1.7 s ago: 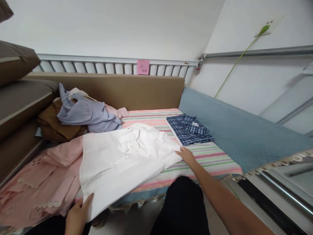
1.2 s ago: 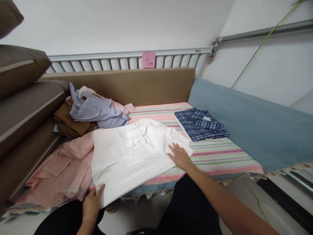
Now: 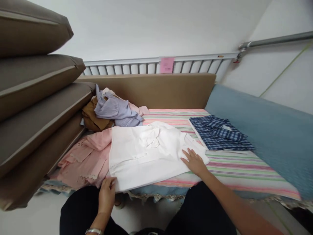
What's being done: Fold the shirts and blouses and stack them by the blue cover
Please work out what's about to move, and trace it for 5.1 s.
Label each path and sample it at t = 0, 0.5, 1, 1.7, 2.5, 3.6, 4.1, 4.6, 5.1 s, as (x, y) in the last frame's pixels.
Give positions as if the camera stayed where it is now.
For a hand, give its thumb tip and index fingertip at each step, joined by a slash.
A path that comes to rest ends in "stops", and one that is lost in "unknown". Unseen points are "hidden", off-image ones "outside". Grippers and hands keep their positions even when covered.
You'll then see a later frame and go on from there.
white blouse: (149, 155) (147, 151) (149, 148) (151, 150) (147, 151) (151, 151) (151, 152) (152, 153) (150, 151)
left hand: (114, 182)/(116, 178) (138, 180)/(140, 168) (159, 141)/(154, 137) (136, 161)/(143, 160) (119, 180)/(123, 177) (137, 172)/(137, 161) (123, 165)/(121, 162) (121, 160)/(119, 162) (140, 170)/(141, 159)
right hand: (182, 158)/(183, 151) (178, 157)/(178, 149) (181, 157)/(181, 148) (184, 156)/(182, 149) (194, 158)/(192, 149) (158, 167)/(154, 158) (161, 154)/(160, 153) (161, 152)/(160, 153) (161, 165)/(158, 155)

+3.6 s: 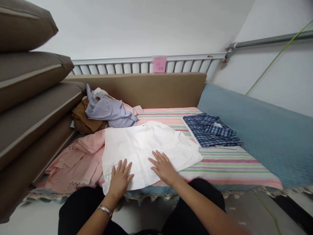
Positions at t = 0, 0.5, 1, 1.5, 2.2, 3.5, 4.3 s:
left hand: (131, 174)/(132, 163) (117, 168)/(115, 164) (115, 163)/(113, 165) (135, 171)/(136, 160) (109, 133)/(106, 130) (115, 140)/(116, 141) (104, 144)/(107, 146)
right hand: (153, 167)/(149, 158) (155, 155)/(154, 153) (156, 152)/(155, 153) (156, 166)/(153, 155) (140, 122)/(137, 122) (155, 125)/(151, 119) (177, 119)/(178, 121)

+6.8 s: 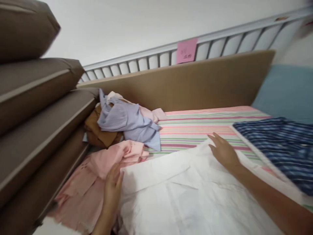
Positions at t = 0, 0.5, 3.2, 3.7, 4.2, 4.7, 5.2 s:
white blouse: (201, 195) (196, 193) (181, 199) (200, 185) (185, 195) (186, 195) (193, 203)
left hand: (122, 173)/(120, 166) (127, 176)/(124, 183) outside/(267, 232) (228, 204)/(221, 195) outside (232, 212)/(231, 204) (133, 174)/(130, 175)
right hand: (209, 145)/(206, 137) (203, 155)/(202, 146) (247, 157)/(234, 154) (212, 144)/(205, 142) (214, 148)/(207, 148) (213, 152)/(207, 150) (217, 149)/(209, 150)

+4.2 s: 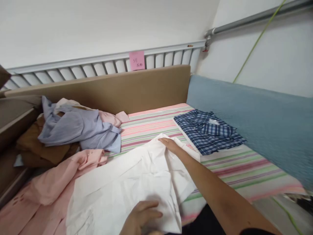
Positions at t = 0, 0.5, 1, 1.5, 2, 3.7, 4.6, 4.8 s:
white blouse: (134, 186) (141, 186) (140, 191) (142, 189) (144, 190) (139, 192) (160, 180) (159, 178)
left hand: (158, 225)/(158, 209) (163, 186)/(164, 180) (84, 186)/(83, 189) (83, 187)/(81, 189) (96, 199)/(91, 188) (85, 199)/(87, 188) (111, 191)/(111, 178) (127, 216)/(130, 195)
right hand: (159, 140)/(156, 141) (159, 143)/(157, 143) (160, 141)/(157, 142) (159, 143)/(157, 142) (119, 190)/(116, 176) (117, 178)/(113, 175) (140, 178)/(145, 161) (142, 177)/(141, 156)

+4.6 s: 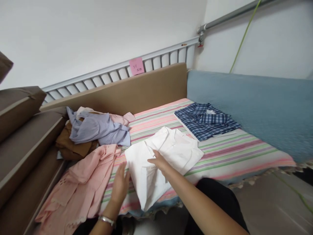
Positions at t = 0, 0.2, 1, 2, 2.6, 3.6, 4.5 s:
white blouse: (164, 160) (163, 159) (163, 161) (163, 161) (158, 163) (150, 172) (150, 171)
left hand: (128, 169)/(127, 162) (141, 187)/(142, 173) (136, 161)/(135, 153) (131, 174)/(129, 172) (139, 170)/(137, 170) unknown
right hand: (148, 160)/(152, 149) (150, 160)/(149, 145) (147, 180)/(143, 166) (148, 179)/(143, 166) (192, 165)/(190, 158) (129, 165)/(133, 154) (182, 146)/(182, 145)

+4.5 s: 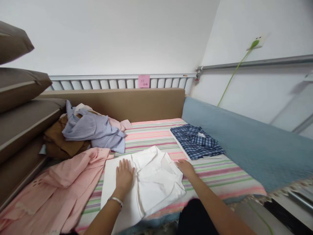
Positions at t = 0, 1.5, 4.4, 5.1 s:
white blouse: (142, 183) (123, 194) (154, 203) (143, 175)
left hand: (132, 168)/(127, 161) (108, 189)/(116, 184) (124, 192)/(125, 195) (132, 192)/(129, 200)

